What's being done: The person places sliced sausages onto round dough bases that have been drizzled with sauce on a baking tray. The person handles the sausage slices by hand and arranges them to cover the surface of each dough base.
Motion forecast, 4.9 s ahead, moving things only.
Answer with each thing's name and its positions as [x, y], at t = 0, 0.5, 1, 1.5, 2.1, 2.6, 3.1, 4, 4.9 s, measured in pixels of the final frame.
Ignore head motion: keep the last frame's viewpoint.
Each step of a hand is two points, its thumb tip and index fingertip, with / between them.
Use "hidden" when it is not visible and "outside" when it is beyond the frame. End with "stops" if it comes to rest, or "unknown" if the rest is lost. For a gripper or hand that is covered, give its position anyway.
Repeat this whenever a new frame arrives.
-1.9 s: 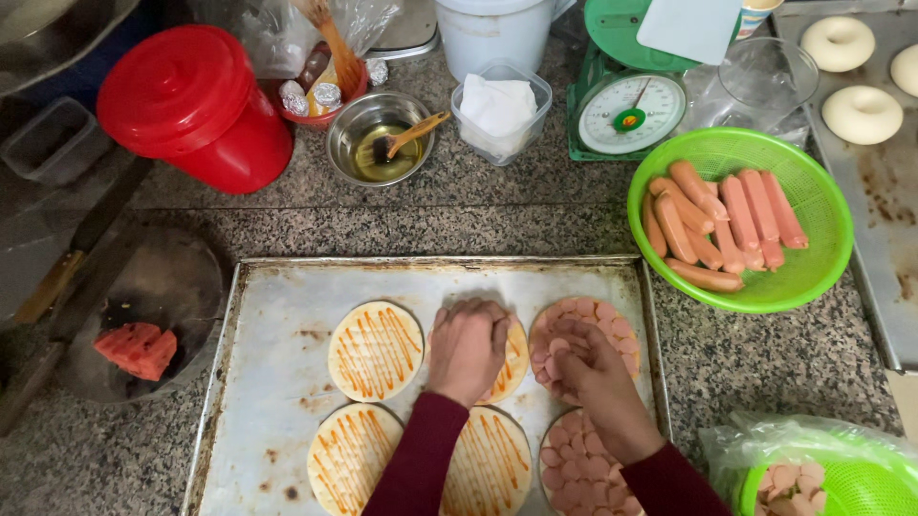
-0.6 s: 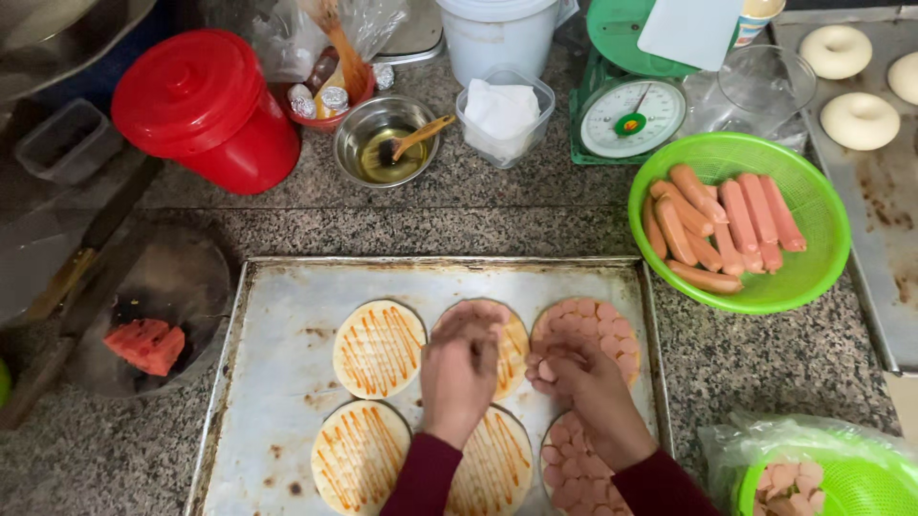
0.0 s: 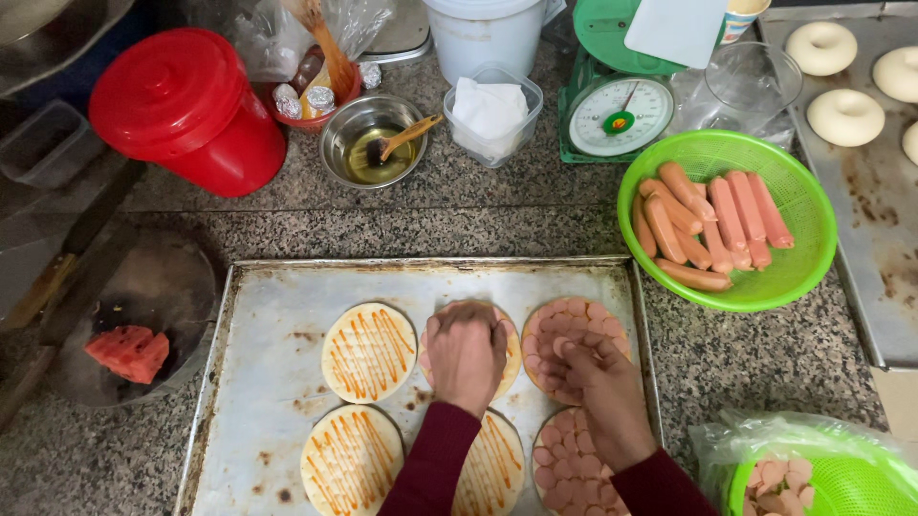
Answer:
handful of sausage slices: [562, 353] [544, 356] [563, 370] [569, 370] [558, 372] [531, 372] [539, 380] [558, 362] [529, 394]
left hand: [497, 326]/[498, 333] [498, 329]/[483, 350] [479, 341]/[479, 351] [510, 337]/[498, 332] [552, 399]/[544, 376] [517, 369]/[520, 366] [529, 380]/[523, 374] [502, 363]/[495, 372] [503, 400]/[506, 397]
right hand: [561, 345]/[562, 345] [554, 347]/[540, 340] [570, 356]/[564, 343] [578, 349]/[571, 348] [558, 343]/[543, 340] [533, 363]/[518, 355] [536, 356]/[535, 365] [557, 359]/[558, 354] [523, 375]/[521, 391]

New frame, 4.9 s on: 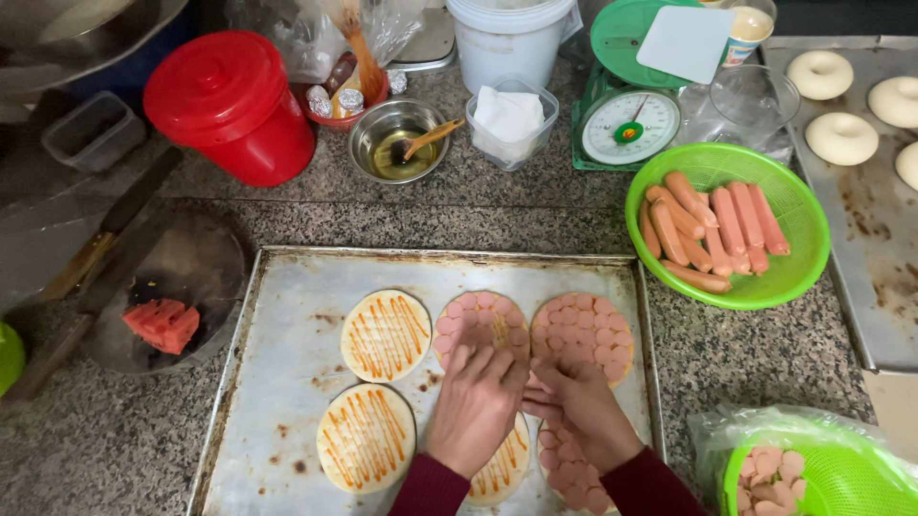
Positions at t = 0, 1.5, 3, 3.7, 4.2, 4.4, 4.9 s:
handful of sausage slices: [536, 378] [528, 378] [534, 373] [532, 358] [545, 352] [554, 345] [554, 346]
left hand: [514, 379]/[516, 376] [519, 367]/[521, 371] [518, 367]/[515, 375] [518, 360]/[518, 367] [506, 345]/[504, 354] [475, 323]/[479, 327] [493, 318]/[488, 305]
right hand: [532, 361]/[529, 375] [527, 379]/[522, 371] [536, 375]/[527, 374] [538, 351]/[530, 351] [546, 344]/[537, 349] [558, 338]/[550, 342] [551, 339]/[540, 336]

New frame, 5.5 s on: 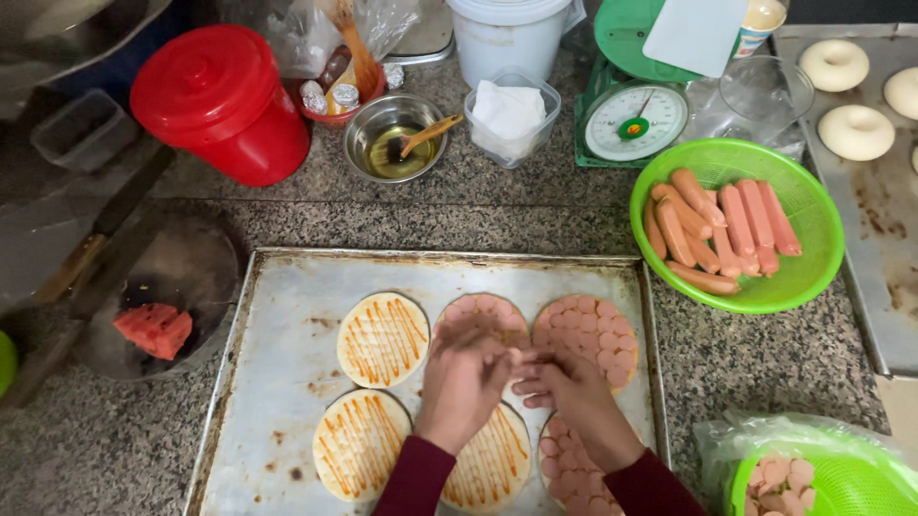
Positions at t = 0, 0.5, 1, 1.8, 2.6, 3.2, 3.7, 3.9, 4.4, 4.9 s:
handful of sausage slices: [526, 360] [554, 357] [545, 357] [544, 363] hidden hidden hidden hidden hidden hidden
left hand: [516, 356]/[518, 353] [500, 334]/[501, 339] [506, 327]/[498, 328] [505, 349]/[517, 345] [501, 369]/[495, 379] outside outside outside [582, 481]/[562, 505] [477, 362]/[490, 348]
right hand: [538, 366]/[522, 359] [569, 341]/[557, 338] [545, 356]/[540, 340] [551, 354]/[544, 349] [623, 372]/[611, 362] [801, 480]/[795, 464] [816, 473]/[811, 463] [785, 483]/[781, 478] [585, 472]/[578, 446] [548, 384]/[537, 374]

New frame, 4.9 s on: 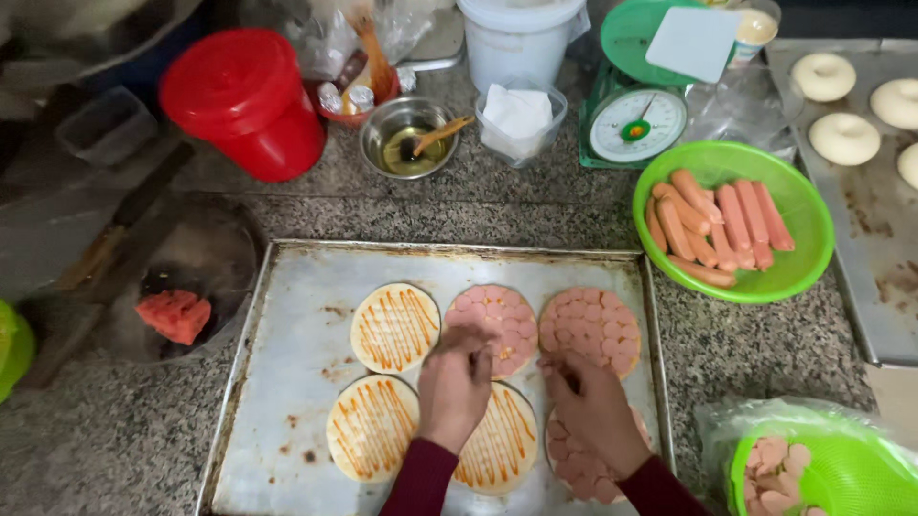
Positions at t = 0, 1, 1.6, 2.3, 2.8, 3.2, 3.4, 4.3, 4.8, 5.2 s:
handful of sausage slices: hidden hidden [766, 450] [711, 456] [795, 454] [857, 495] [875, 506] [581, 452] [507, 425] [552, 416]
left hand: [484, 350]/[497, 338] [483, 335]/[482, 340] [669, 466]/[665, 442] [717, 448]/[681, 398] [711, 457]/[665, 406] [765, 500]/[741, 455] outside/[806, 491] [555, 441]/[560, 451] [497, 418]/[499, 420] [461, 383]/[457, 399]
right hand: [552, 373]/[541, 364] [523, 377]/[512, 358] [808, 453]/[795, 437] [696, 447]/[695, 426] [777, 461]/[765, 439] [855, 468]/[810, 439] [847, 476]/[833, 477] [583, 423]/[568, 418] [495, 429]/[492, 418] [541, 399]/[536, 404]

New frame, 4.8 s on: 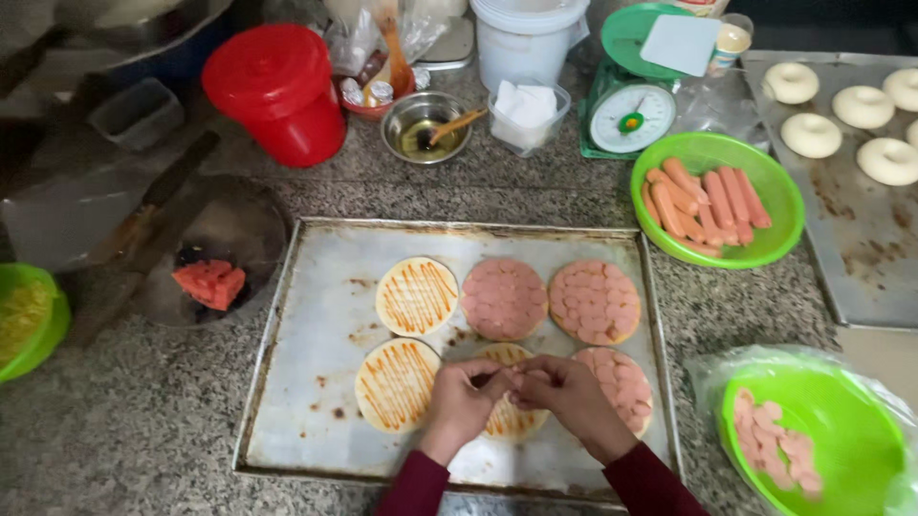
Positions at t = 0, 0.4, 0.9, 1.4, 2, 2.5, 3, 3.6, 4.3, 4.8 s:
handful of sausage slices: [525, 378] [565, 371] [556, 369] [538, 374] [547, 381] [552, 382] [542, 383] [550, 383] [545, 382] [536, 390]
round pink sausage slice: hidden hidden [485, 345] [493, 348] [504, 352] stops
left hand: [515, 374]/[517, 376] [482, 343]/[477, 359] [502, 350]/[497, 357] [509, 347]/[509, 345] [511, 349]/[509, 357] [500, 364]/[492, 376] [525, 391]/[527, 375] [499, 381]/[507, 375] [505, 378]/[497, 386] [522, 392]/[518, 401]
right hand: [514, 384]/[509, 376] [554, 358]/[549, 364] [555, 365]/[550, 373] [533, 367]/[530, 374] [549, 373]/[537, 362] [552, 372]/[550, 371] [537, 374]/[529, 369] [552, 376]/[536, 367] [545, 380]/[543, 387] [530, 377]/[524, 384]

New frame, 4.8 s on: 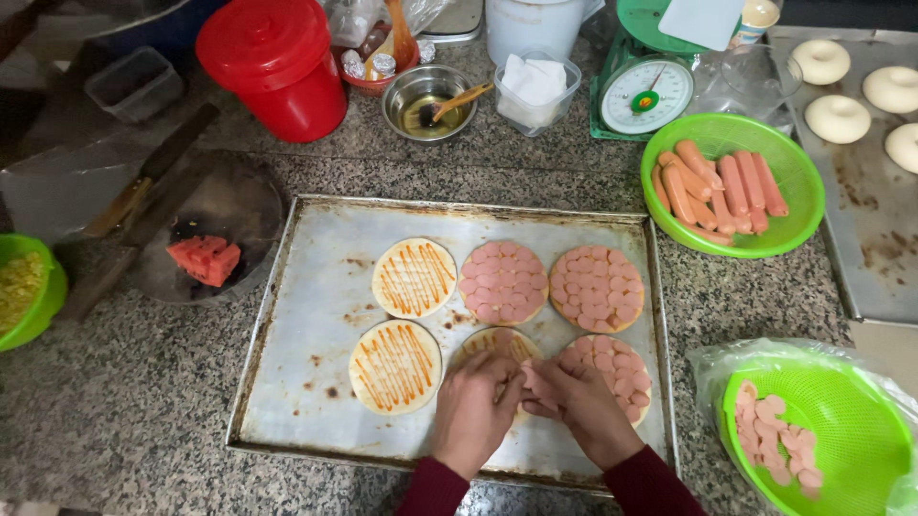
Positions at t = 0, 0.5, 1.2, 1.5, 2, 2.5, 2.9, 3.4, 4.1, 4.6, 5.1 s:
left hand: [519, 379]/[515, 387] [480, 374]/[463, 398] [514, 381]/[515, 378] [513, 384]/[519, 373] [512, 383]/[517, 387] [513, 379]/[516, 375] [506, 378]/[517, 364] [503, 387]/[517, 370] [508, 382]/[509, 377] [501, 378]/[504, 380] [463, 373]/[461, 379]
right hand: [529, 363]/[522, 370] [552, 359]/[544, 370] [527, 381]/[533, 375] [525, 380]/[540, 378] [533, 371]/[550, 376] [537, 367]/[533, 364] [527, 376]/[510, 375] [523, 370]/[508, 377] [527, 363]/[514, 377] [524, 369]/[509, 380] [545, 374]/[534, 388]

